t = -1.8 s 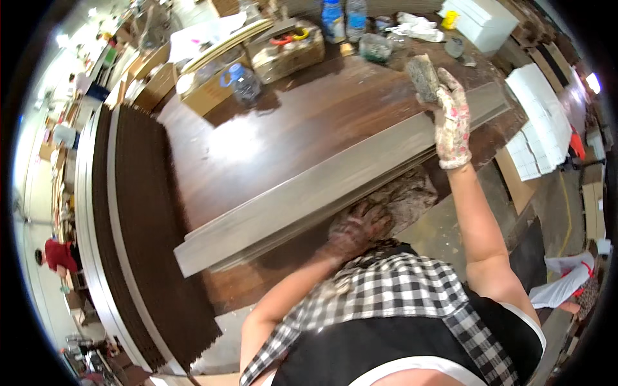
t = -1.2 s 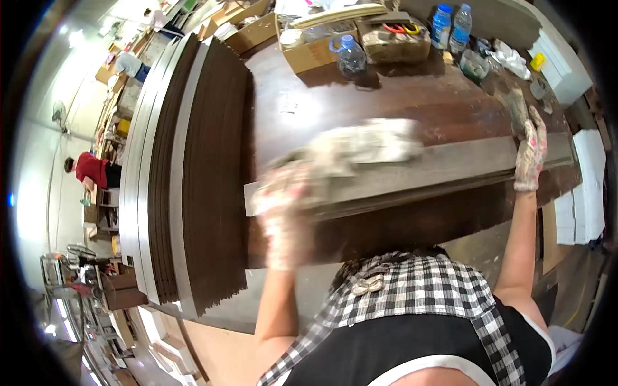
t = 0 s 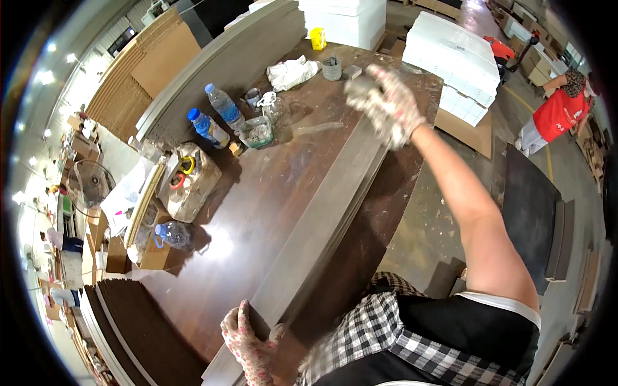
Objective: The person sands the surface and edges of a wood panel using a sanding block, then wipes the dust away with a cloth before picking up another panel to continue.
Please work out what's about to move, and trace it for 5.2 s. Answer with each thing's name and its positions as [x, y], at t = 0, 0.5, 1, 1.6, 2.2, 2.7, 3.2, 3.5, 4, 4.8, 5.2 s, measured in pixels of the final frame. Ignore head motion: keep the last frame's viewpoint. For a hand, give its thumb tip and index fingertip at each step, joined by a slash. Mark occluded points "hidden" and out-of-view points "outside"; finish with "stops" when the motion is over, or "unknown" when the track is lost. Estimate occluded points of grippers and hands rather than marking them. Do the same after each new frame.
gray sanding block: [361, 90] [375, 65] [327, 128] [376, 99] [351, 104] [289, 142] [292, 163] [279, 185] [231, 302] [208, 352] [218, 333]
stained wiping cloth: [386, 125] [384, 107] [344, 168] [379, 151] [361, 164] [315, 207] [320, 215] [314, 233] [293, 373] [291, 373] [276, 384]
long gray wood panel: [319, 227] [307, 235] [301, 243] [312, 262] [262, 306] [146, 383] [152, 383] outside stops
long gray wood panel: hidden hidden hidden [274, 296] [274, 296] [274, 296] [274, 296] [274, 296] [274, 296] [287, 286] [295, 272]
left hand: [278, 324]/[242, 301] [273, 327]/[237, 303] [278, 322]/[243, 300] [278, 336]/[260, 311] [264, 350]/[221, 333] outside outside [161, 381]/outside [291, 376]/[270, 363] [292, 372]/[272, 368] [276, 383]/outside
right hand: [366, 94]/[366, 69] [384, 74]/[389, 47] [343, 135]/[332, 112] [391, 114]/[405, 81] [367, 122]/[373, 84] [316, 165]/[318, 105] [314, 165]/[311, 122] [296, 208]/[275, 165] [248, 300]/[228, 291] [219, 350]/[201, 348] [227, 334]/[210, 326]

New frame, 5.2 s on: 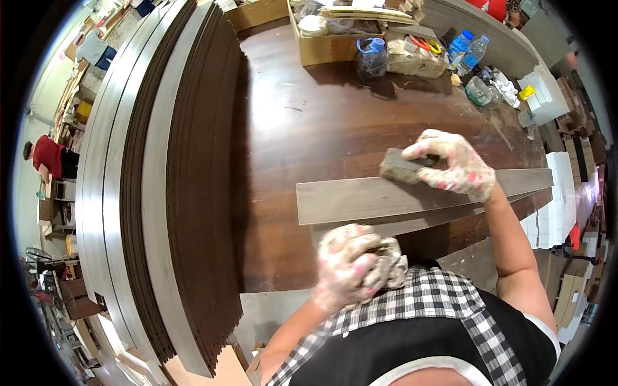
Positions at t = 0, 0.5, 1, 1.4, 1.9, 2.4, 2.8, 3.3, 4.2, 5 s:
gray sanding block: [403, 166] [392, 154] [429, 161] [461, 162] [504, 164] [542, 162] [543, 159] [559, 180] [545, 195] [541, 189]
stained wiping cloth: [388, 264] [382, 255] [415, 253] [437, 251] [496, 234] [512, 220] [509, 218] [510, 221] [504, 232] [479, 264]
long gray wood panel: [430, 193] [430, 193] [446, 182] [433, 184] [455, 185] [478, 185] [480, 180] [482, 172] [470, 166] [446, 175]
left hand: [381, 264]/[372, 262] [355, 236]/[355, 237] [414, 254]/[412, 246] [428, 248]/[443, 230] [487, 222]/[503, 201] [506, 212]/[515, 190] [505, 201]/[509, 185] [507, 196]/[511, 183] [505, 198]/[509, 183] [473, 247]/[483, 238]
right hand: [419, 176]/[405, 153] [392, 160]/[394, 150] [437, 171]/[434, 156] [467, 170]/[465, 161] [508, 176]/[508, 164] [544, 162]/[542, 165] [545, 159]/[542, 161] [559, 185]/[560, 178] [537, 207]/[550, 195] [533, 198]/[547, 190]

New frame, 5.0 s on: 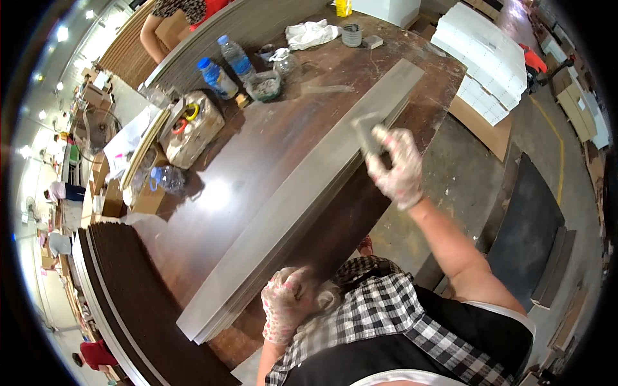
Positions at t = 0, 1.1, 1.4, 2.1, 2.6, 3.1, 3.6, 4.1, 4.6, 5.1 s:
gray sanding block: [369, 134] [197, 329] [216, 306] [223, 296] [287, 140] [265, 161] [183, 309] [197, 335] [203, 241] [259, 223]
stained wiping cloth: [322, 296] [272, 339] [276, 326] [299, 311] [253, 265] [195, 329] [259, 328] [264, 329] [234, 299] [292, 274]
long gray wood panel: [299, 190] [299, 190] [299, 190] [299, 190] [299, 190] [299, 190] [287, 226] [274, 244] [243, 246] [301, 177]
left hand: [305, 284]/[308, 270] [255, 328]/[253, 330] [259, 310]/[255, 305] [296, 316]/[296, 294] [258, 271]/[242, 255] [186, 341]/[185, 342] [251, 311]/[228, 292] [252, 310]/[230, 293] [201, 291]/[166, 283] [257, 266]/[231, 235]
right hand: [368, 154]/[378, 127] [213, 336]/[200, 334] [230, 313]/[216, 309] [242, 306]/[228, 301] [304, 150]/[295, 123] [278, 157]/[267, 140] [185, 304]/[177, 302] [199, 326]/[196, 327] [215, 257]/[204, 226] [274, 238]/[268, 194]

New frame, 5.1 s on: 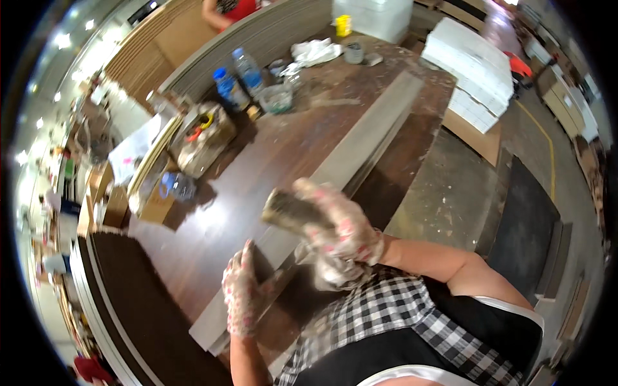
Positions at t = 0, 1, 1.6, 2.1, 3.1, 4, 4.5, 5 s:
gray sanding block: [294, 214] [380, 97] [352, 127] [302, 173] [181, 340] [198, 321] [213, 300] [232, 294]
stained wiping cloth: [330, 266] [391, 155] [370, 184] [337, 235] [294, 320] [299, 327] [294, 349] [308, 339]
long gray wood panel: [323, 179] [299, 184] [313, 195] [295, 226] [256, 289] [264, 285] [261, 287] [274, 267]
left hand: [277, 275]/[250, 242] [251, 275]/[223, 256] [289, 279]/[259, 239] [317, 277]/[268, 231] [293, 326]/[281, 312] [294, 333]/[288, 316] [292, 352]/[280, 346] [301, 341]/[303, 333]
right hand: [306, 232]/[305, 181] [395, 113]/[400, 82] [371, 145]/[370, 109] [323, 193]/[314, 149] [188, 337]/[179, 334] [206, 320]/[193, 313] [221, 304]/[210, 290] [246, 293]/[235, 277]

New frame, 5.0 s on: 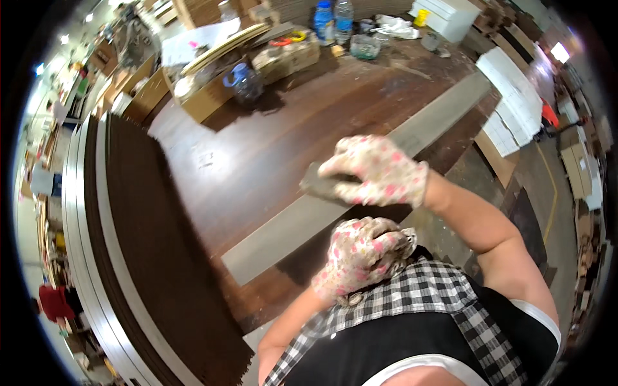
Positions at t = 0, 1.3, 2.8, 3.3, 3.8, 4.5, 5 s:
gray sanding block: [323, 183] [451, 87] [458, 117] [420, 145] [232, 284] [437, 137] [492, 84]
stained wiping cloth: [400, 249] [421, 157] [422, 166] [400, 240] [334, 302] [387, 238] [417, 203]
long gray wood panel: [352, 179] [396, 143] [382, 135] [361, 160] stops
left hand: [385, 255]/[401, 238] [429, 142]/[419, 123] [427, 139]/[420, 116] [400, 219]/[393, 211] [322, 284]/[308, 265] [391, 215]/[386, 207] [419, 196]/[417, 177]
right hand: [346, 183]/[335, 163] [460, 91]/[455, 85] [463, 127]/[466, 115] [422, 164]/[428, 143] [260, 291]/[240, 292] [439, 154]/[441, 138] [492, 89]/[495, 82]

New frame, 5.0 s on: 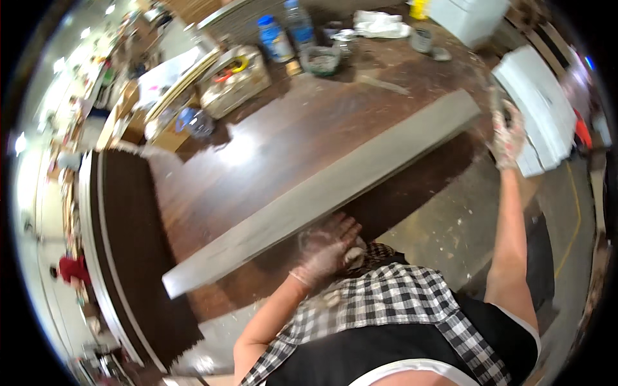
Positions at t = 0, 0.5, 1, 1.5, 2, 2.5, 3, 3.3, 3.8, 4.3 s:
gray sanding block: [497, 104] [314, 153] [379, 125] [294, 135] [262, 155] [261, 170] [257, 202] [260, 204] [276, 185] [273, 181]
stained wiping cloth: [351, 255] [328, 245] stops
long gray wood panel: [333, 183] [304, 201] [251, 216] [176, 247] [207, 260] [193, 261] [122, 292] [112, 270] [126, 297] [120, 319]
left hand: [353, 249]/[355, 228] [283, 245]/[258, 204] [224, 274]/[178, 244] [170, 296]/[183, 281] [206, 283]/[198, 278] [207, 281]/[186, 281] [145, 312]/[121, 310] [121, 274]/[107, 272] [119, 263]/[112, 262] [214, 313]/[201, 287]
right hand: [496, 113]/[502, 101] [339, 168]/[337, 133] [422, 163]/[421, 111] [339, 158]/[320, 117] [296, 172]/[275, 135] [291, 183]/[269, 148] [280, 220]/[267, 184] [285, 222]/[270, 188] [298, 197]/[283, 162] [312, 189]/[282, 180]

